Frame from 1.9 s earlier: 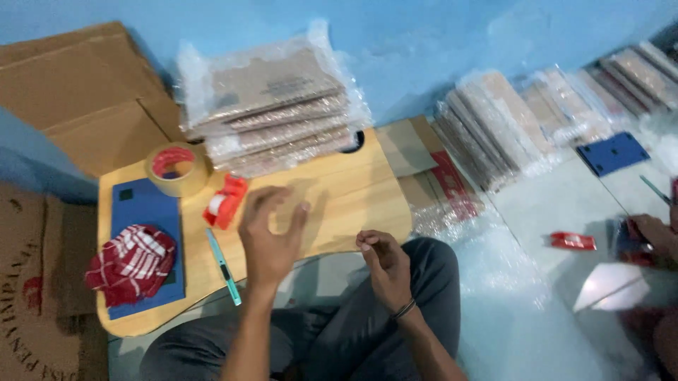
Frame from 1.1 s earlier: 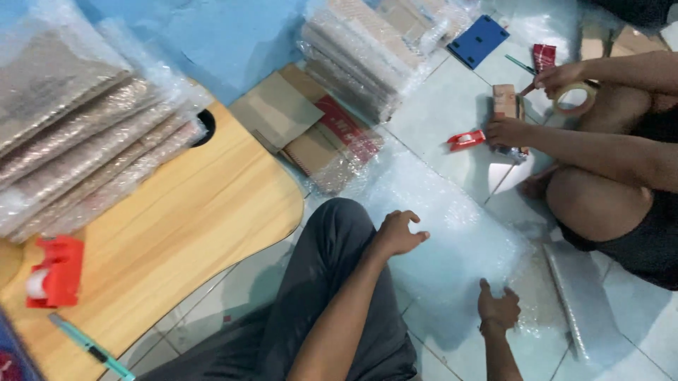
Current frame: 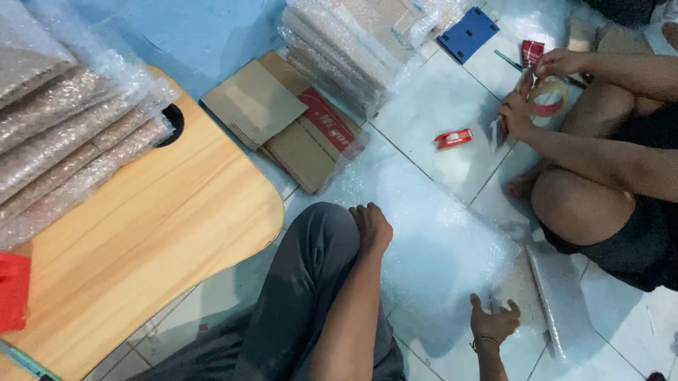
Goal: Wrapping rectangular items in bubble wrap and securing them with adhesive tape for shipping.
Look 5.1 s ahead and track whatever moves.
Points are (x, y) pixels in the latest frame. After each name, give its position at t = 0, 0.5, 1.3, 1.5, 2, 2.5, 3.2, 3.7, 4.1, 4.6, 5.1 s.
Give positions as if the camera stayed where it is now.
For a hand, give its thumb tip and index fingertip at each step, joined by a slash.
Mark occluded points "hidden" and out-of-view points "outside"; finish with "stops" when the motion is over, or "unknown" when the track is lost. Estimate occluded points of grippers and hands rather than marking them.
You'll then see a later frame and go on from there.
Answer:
clear bubble wrap sheet: (429, 246) (428, 255) (363, 270) (305, 262) (184, 304) (57, 285) (85, 294) (90, 285) (94, 279) (93, 275) (93, 269)
left hand: (375, 224)/(376, 219) (401, 225)/(386, 208) outside outside outside outside (128, 299)/(87, 272) (134, 297)/(104, 260) (127, 286)/(96, 250) (74, 278)/(47, 253) outside
right hand: (473, 296)/(507, 301) (443, 268)/(465, 260) (412, 234)/(390, 225) (416, 237)/(374, 218) (435, 283)/(337, 263) (234, 307)/(232, 300) (181, 301)/(205, 271) (147, 225)/(165, 182) (130, 245)/(111, 210) (131, 291)/(119, 257) (128, 289)/(119, 257)

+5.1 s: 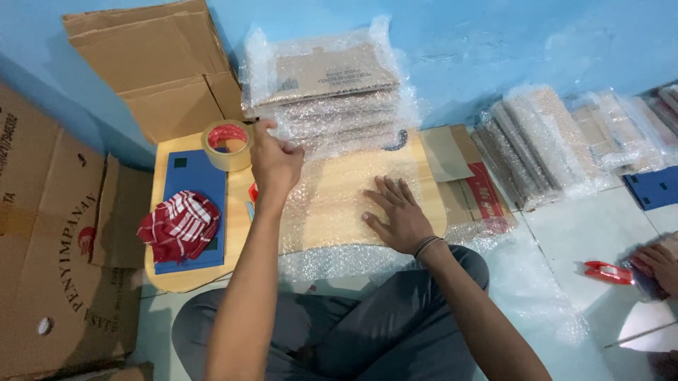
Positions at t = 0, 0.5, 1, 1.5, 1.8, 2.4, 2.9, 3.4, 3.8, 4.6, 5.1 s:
clear bubble wrap sheet: (347, 193) (348, 191) (347, 185) (348, 188) (345, 190) (362, 192) (359, 184) (359, 193) (363, 197) (359, 203) (357, 198)
left hand: (298, 150)/(272, 125) (320, 159)/(292, 129) (304, 121)/(284, 113) (350, 212)/(346, 191) (352, 216)/(346, 191) (352, 204)/(340, 168) (352, 126)/(317, 85) (347, 166)/(326, 135) (339, 190)/(334, 184) (305, 196)/(321, 172) (333, 204)/(333, 179)
right hand: (364, 216)/(366, 195) (366, 214)/(366, 194) (365, 213)/(366, 192) (362, 203)/(365, 181) (354, 211)/(351, 190) (373, 218)/(379, 187) (372, 220)/(376, 188) (387, 181)/(404, 152) (397, 169)/(410, 180) (383, 197)/(380, 175) (369, 213)/(370, 192)

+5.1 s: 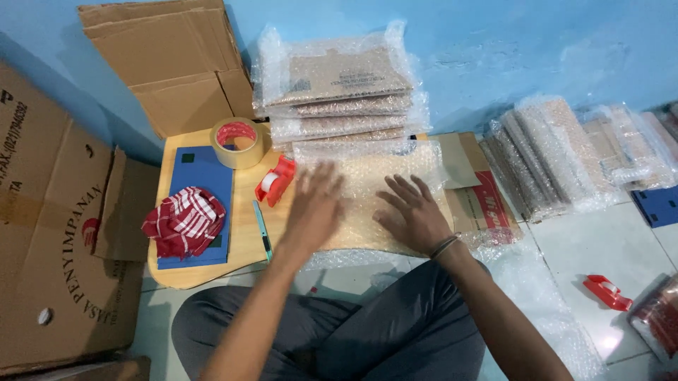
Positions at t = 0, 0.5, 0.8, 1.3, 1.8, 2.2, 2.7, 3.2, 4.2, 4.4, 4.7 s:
clear bubble wrap sheet: (366, 201) (366, 197) (362, 197) (362, 197) (351, 203) (348, 193) stops
red and white plaid cloth: (185, 221) (185, 221) (185, 221) (185, 221) (185, 214) (215, 215) (258, 225) (250, 221) stops
blue-backed rectangular mirror: (197, 205) (197, 205) (197, 205) (197, 205) (197, 205) (197, 205) (197, 205) (198, 199) (184, 201) (181, 209) (174, 224)
left hand: (341, 207)/(342, 181) (357, 221)/(347, 195) (358, 224)/(353, 195) (357, 246)/(348, 212) (214, 221)/(190, 199) (230, 228)/(229, 206) (242, 227)/(219, 205) (231, 214)/(171, 195) (212, 228)/(153, 207) (205, 241)/(146, 217) (193, 262)/(130, 238)
right hand: (376, 217)/(378, 195) (378, 229)/(380, 201) (386, 228)/(386, 201) (378, 243)/(377, 214) (301, 266)/(294, 234) (302, 288)/(294, 256) (293, 325)/(284, 302) (249, 326)/(243, 309) (197, 178)/(209, 162) (194, 179)/(210, 160) (195, 173)/(205, 163)

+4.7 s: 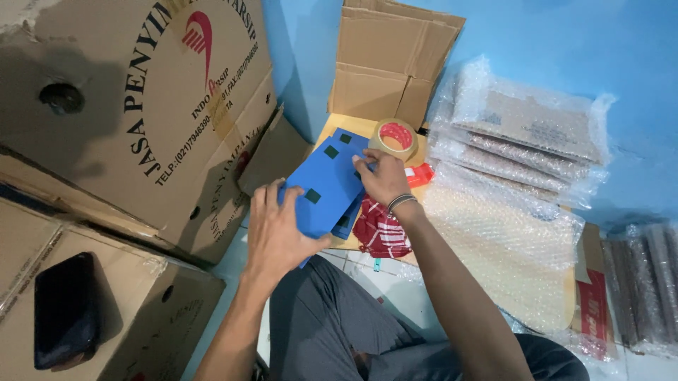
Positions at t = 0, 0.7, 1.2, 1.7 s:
blue-backed rectangular mirror: (316, 194) (400, 245) (502, 287) (515, 259)
left hand: (333, 235)/(301, 192) (380, 302)/(385, 235) (460, 288)/(481, 264) (450, 257)/(453, 223)
right hand: (357, 161)/(362, 156) (482, 226)/(483, 202) (600, 306)/(605, 298) (594, 302)/(586, 305)

